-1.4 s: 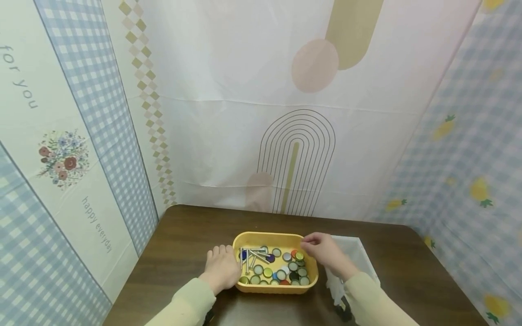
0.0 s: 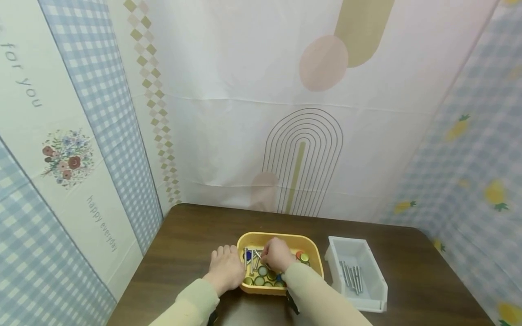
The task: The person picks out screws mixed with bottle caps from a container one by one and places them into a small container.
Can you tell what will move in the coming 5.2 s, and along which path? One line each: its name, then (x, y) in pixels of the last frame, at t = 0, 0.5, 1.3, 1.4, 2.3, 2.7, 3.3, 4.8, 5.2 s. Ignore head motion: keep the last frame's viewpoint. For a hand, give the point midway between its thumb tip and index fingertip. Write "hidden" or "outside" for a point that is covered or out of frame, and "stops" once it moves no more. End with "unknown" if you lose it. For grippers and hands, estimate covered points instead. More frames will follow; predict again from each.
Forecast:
long silver screw: (260, 255) (259, 255) (260, 256) (261, 255) (279, 247) (296, 244) (335, 244) (347, 271) (347, 271)
right hand: (266, 261) (267, 260) (268, 259) (268, 259) (282, 253) (297, 248) (335, 245) (353, 274) (354, 275)

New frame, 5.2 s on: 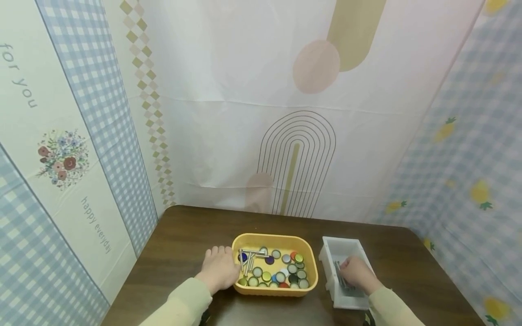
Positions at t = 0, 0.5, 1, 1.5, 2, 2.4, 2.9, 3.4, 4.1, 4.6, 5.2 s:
long silver screw: (258, 255) (258, 255) (258, 255) (258, 255) (258, 255) (258, 255) (256, 254) (256, 254) (258, 254) (258, 254) (269, 254)
right hand: (347, 274) (346, 276) (347, 276) (345, 264) (296, 241) (266, 253) (262, 256) (265, 260) (267, 258) (267, 260) (272, 259)

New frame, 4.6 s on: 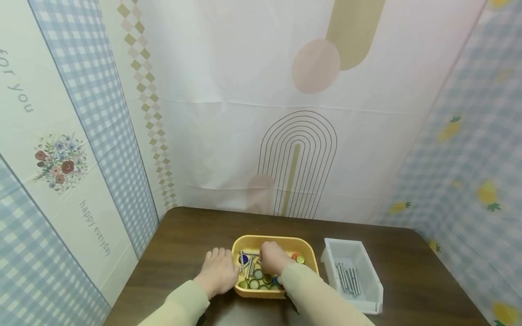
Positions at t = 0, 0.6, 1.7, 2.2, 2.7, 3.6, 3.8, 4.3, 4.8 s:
long silver screw: (259, 255) (269, 255) (313, 245) (335, 247) (339, 257) (340, 269) (341, 276) hidden hidden
right hand: (268, 262) (273, 260) (315, 244) (335, 247) (341, 258) (341, 259) (341, 257) (324, 239) (281, 240)

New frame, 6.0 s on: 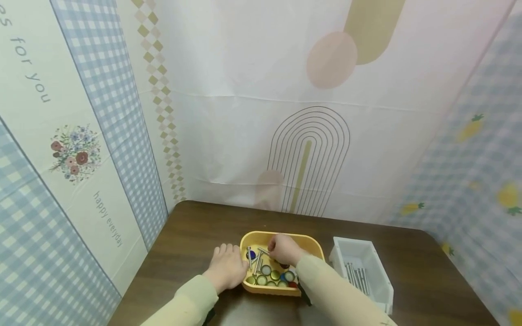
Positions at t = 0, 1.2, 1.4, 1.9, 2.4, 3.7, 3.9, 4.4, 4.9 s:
long silver screw: (267, 253) (279, 247) (286, 244) (314, 242) (343, 244) (350, 264) (349, 269) (350, 276) hidden
right hand: (276, 254) (282, 254) (288, 252) (315, 248) (343, 249) (354, 271) (355, 273) (351, 259) (333, 244)

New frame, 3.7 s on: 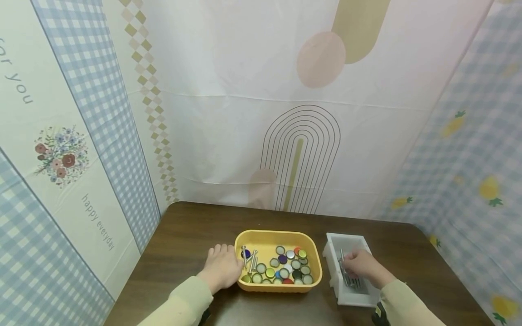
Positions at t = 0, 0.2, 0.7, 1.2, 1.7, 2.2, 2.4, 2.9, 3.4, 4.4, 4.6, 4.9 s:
long silver screw: (343, 259) (343, 264) (343, 271) hidden hidden hidden hidden hidden hidden hidden hidden hidden
right hand: (347, 266) (348, 268) (344, 255) (326, 240) (283, 243) (257, 260) (256, 260) (255, 260) (256, 260) (256, 260) (256, 262) (262, 256)

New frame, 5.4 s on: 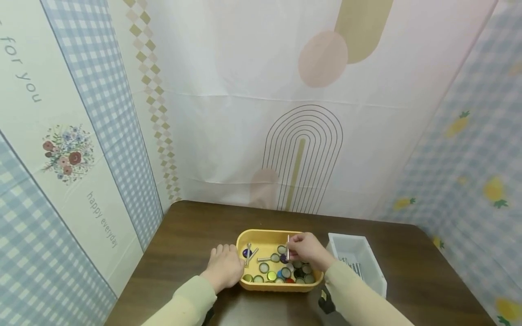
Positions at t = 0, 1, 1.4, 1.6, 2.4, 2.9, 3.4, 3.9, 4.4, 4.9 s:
long silver screw: (288, 247) (334, 241) (347, 247) (345, 252) (344, 265) (342, 264) (343, 271) hidden hidden hidden
right hand: (288, 245) (334, 237) (349, 244) (348, 250) (347, 262) (346, 262) (346, 249) (310, 238) (280, 243) (265, 249)

